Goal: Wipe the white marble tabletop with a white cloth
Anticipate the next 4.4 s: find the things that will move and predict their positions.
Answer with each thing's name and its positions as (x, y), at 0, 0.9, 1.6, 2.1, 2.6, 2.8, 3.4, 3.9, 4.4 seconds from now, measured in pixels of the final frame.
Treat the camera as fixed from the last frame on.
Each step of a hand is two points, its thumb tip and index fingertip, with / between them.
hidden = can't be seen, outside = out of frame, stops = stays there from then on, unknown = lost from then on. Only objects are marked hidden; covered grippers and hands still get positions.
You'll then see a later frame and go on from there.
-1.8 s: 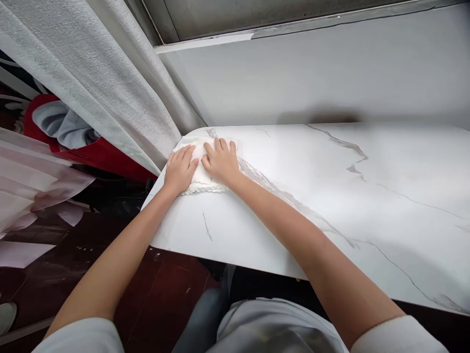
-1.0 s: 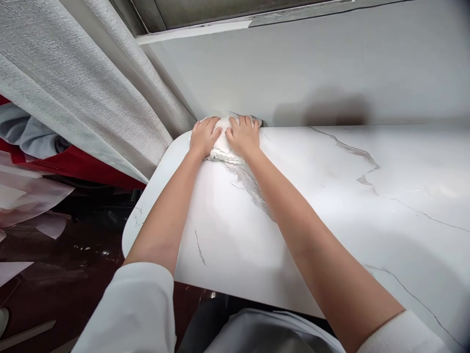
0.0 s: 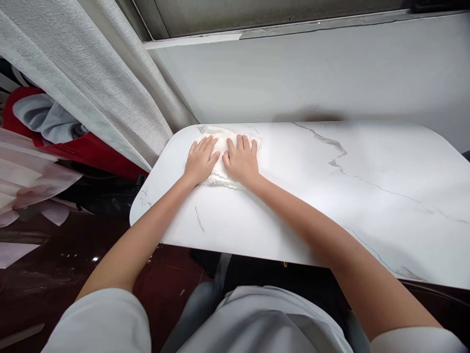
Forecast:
white cloth: (222, 159) (207, 220) (235, 185) (248, 147) (260, 136) (264, 136) (271, 148) (269, 180) (285, 228)
left hand: (217, 152)/(217, 138) (202, 218)/(203, 191) (233, 173)/(232, 162) (247, 136)/(247, 130) (258, 125)/(260, 117) (263, 124)/(264, 117) (271, 138)/(273, 130) (269, 169)/(271, 155) (287, 219)/(284, 193)
right hand: (227, 151)/(228, 141) (210, 217)/(208, 193) (241, 174)/(233, 161) (254, 139)/(248, 129) (267, 127)/(262, 118) (272, 127)/(267, 118) (278, 142)/(276, 131) (277, 173)/(274, 157) (293, 223)/(285, 196)

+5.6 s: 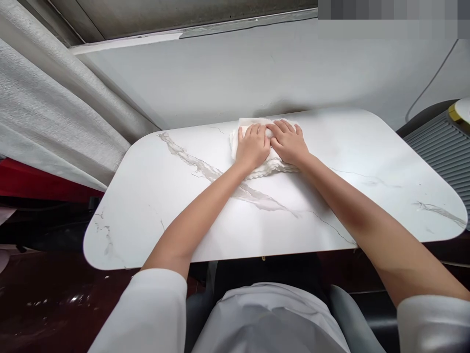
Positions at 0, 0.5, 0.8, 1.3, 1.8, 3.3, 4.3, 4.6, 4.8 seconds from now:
white cloth: (267, 147) (269, 131) (280, 130) (297, 138) (306, 163) (385, 199) (359, 137) (357, 132) (357, 129)
left hand: (265, 137)/(269, 128) (266, 118)/(270, 114) (278, 114)/(278, 111) (295, 127)/(294, 118) (310, 153)/(303, 139) (396, 187)/(386, 166) (363, 127)/(358, 119) (363, 121)/(357, 114) (364, 119)/(357, 112)
right hand: (272, 137)/(265, 127) (275, 120)/(267, 112) (286, 115)/(277, 108) (303, 127)/(295, 118) (314, 151)/(303, 139) (400, 184)/(377, 164) unknown

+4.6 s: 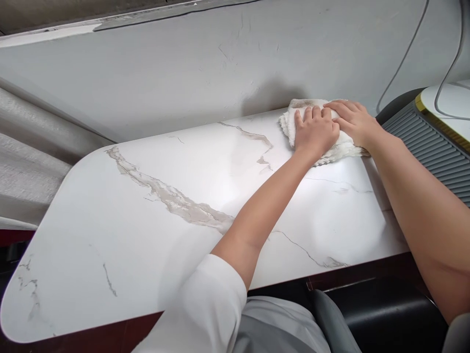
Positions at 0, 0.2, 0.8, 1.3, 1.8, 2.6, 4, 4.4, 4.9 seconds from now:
white cloth: (327, 131) (327, 128) (350, 142) (384, 192) (382, 220) (351, 215) (293, 126) (288, 125) (277, 131)
left hand: (331, 120)/(325, 111) (332, 117)/(326, 109) (355, 134)/(344, 122) (396, 184)/(383, 160) (397, 219)/(386, 186) (356, 211)/(353, 182) (296, 112)/(299, 107) (289, 110)/(289, 107) (276, 122)/(277, 114)

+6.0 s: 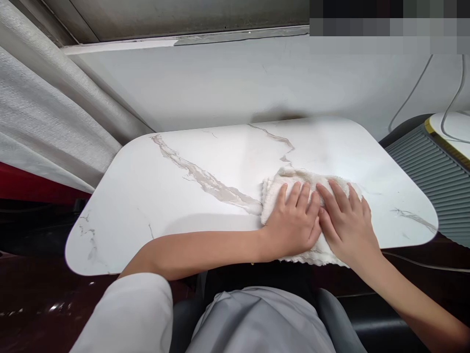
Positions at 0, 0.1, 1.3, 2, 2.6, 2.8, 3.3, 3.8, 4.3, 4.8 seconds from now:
white cloth: (312, 217) (305, 216) (274, 141) (252, 139) (259, 178) (259, 196) (233, 229) (221, 188) (219, 140) (201, 138)
left hand: (319, 218)/(317, 192) (311, 218)/(310, 192) (272, 134)/(277, 127) (249, 129)/(252, 123) (259, 173)/(262, 159) (262, 194)/(264, 176) (230, 225)/(237, 202) (217, 183)/(224, 169) (217, 134)/(223, 127) (198, 130)/(204, 125)
right hand: (320, 211)/(323, 179) (313, 210)/(317, 180) (279, 131)/(278, 124) (255, 128)/(254, 120) (265, 170)/(267, 153) (267, 191)/(269, 170) (236, 225)/(235, 197) (224, 184)/(221, 165) (224, 135)/(220, 125) (201, 131)/(203, 123)

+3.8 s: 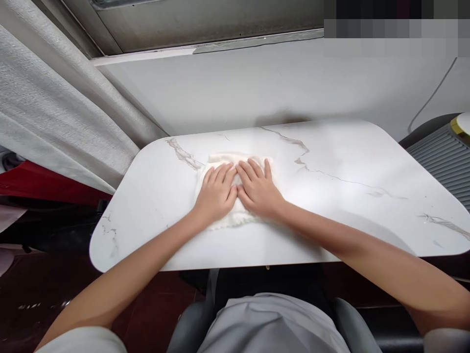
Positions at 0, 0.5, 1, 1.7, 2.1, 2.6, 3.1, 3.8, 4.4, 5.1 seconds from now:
white cloth: (236, 190) (232, 143) (214, 141) (203, 175) (190, 232) (156, 246) (167, 174) (171, 150) (150, 184) (177, 232)
left hand: (233, 184)/(238, 171) (231, 136)/(236, 130) (212, 133)/(217, 128) (199, 167)/(207, 158) (187, 225)/(197, 202) (151, 235)/(159, 216) (162, 168)/(169, 157) (164, 144)/(171, 136) (143, 180)/(152, 167) (168, 227)/(174, 206)
right hand: (239, 186)/(236, 167) (237, 137)/(233, 127) (215, 134)/(216, 126) (203, 170)/(205, 154) (188, 231)/(192, 200) (149, 246)/(154, 210) (169, 169)/(172, 153) (171, 146)/(176, 133) (150, 185)/(154, 165) (182, 235)/(177, 209)

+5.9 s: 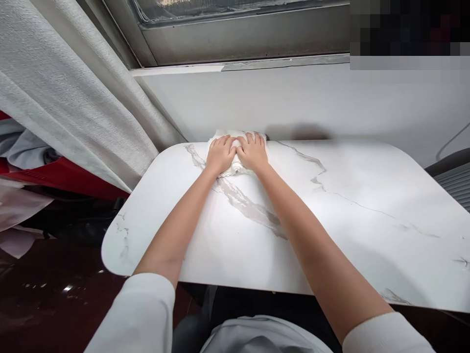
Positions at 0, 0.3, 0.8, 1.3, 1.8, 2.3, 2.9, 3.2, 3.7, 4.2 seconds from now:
white cloth: (236, 153) (252, 153) (261, 180) (274, 235) (303, 266) (299, 193) (292, 158) (304, 156) (328, 162) (344, 203)
left hand: (233, 146)/(236, 140) (250, 146)/(252, 139) (259, 171)/(259, 160) (271, 228)/(268, 206) (310, 255)/(302, 227) (299, 180)/(299, 170) (291, 145)/(291, 142) (305, 142)/(303, 139) (331, 152)/(328, 144) (347, 192)/(340, 175)
right hand: (240, 147)/(238, 139) (258, 148)/(255, 139) (267, 172)/(263, 160) (276, 230)/(271, 205) (312, 254)/(298, 223) (306, 178)/(296, 167) (298, 145)/(290, 139) (311, 142)/(301, 136) (337, 151)/(326, 143) (353, 189)/(337, 174)

